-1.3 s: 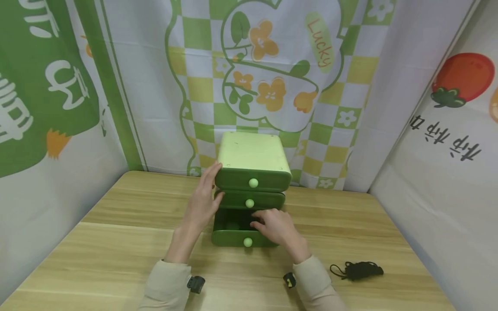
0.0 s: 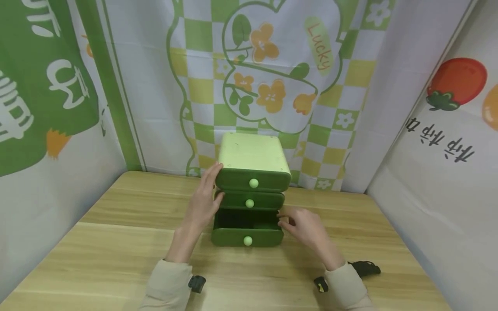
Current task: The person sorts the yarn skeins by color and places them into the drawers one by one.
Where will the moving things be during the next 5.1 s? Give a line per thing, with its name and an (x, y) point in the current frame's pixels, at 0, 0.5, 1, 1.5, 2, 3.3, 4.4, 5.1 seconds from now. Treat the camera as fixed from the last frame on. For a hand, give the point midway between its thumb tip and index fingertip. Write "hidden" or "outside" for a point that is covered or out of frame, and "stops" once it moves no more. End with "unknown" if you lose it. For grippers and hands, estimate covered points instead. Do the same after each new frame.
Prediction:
black yarn skein: (362, 269) (362, 269) (362, 269) (362, 269) (360, 270) (341, 253) (300, 221) (277, 202)
right hand: (270, 219) (297, 228) (320, 238) (336, 250) (342, 259) (327, 251) (289, 220) (267, 204)

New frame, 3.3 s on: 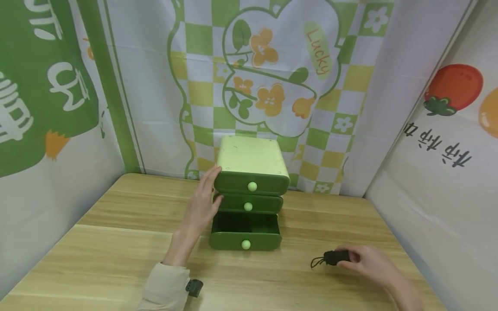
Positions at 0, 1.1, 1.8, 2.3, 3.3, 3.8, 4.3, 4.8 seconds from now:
black yarn skein: (339, 257) (299, 224) (275, 205) (268, 205) (258, 220) (251, 222) stops
right hand: (326, 254) (287, 223) (265, 207) (259, 207) (251, 221) (250, 221) (249, 219) (245, 227)

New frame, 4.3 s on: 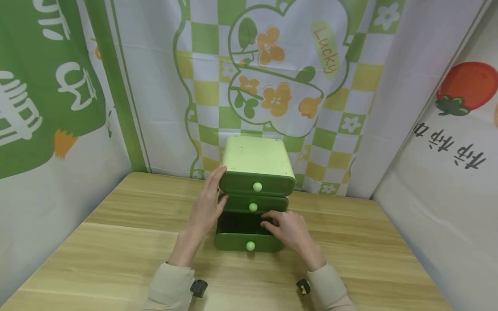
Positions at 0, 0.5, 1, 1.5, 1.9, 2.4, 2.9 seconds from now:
green drawer with round knob: (250, 239) (250, 239) (250, 239) (251, 238) (250, 233) (251, 225) (250, 221)
right hand: (254, 219) (250, 228) (245, 245) (244, 245) (243, 239) (244, 229) (242, 225)

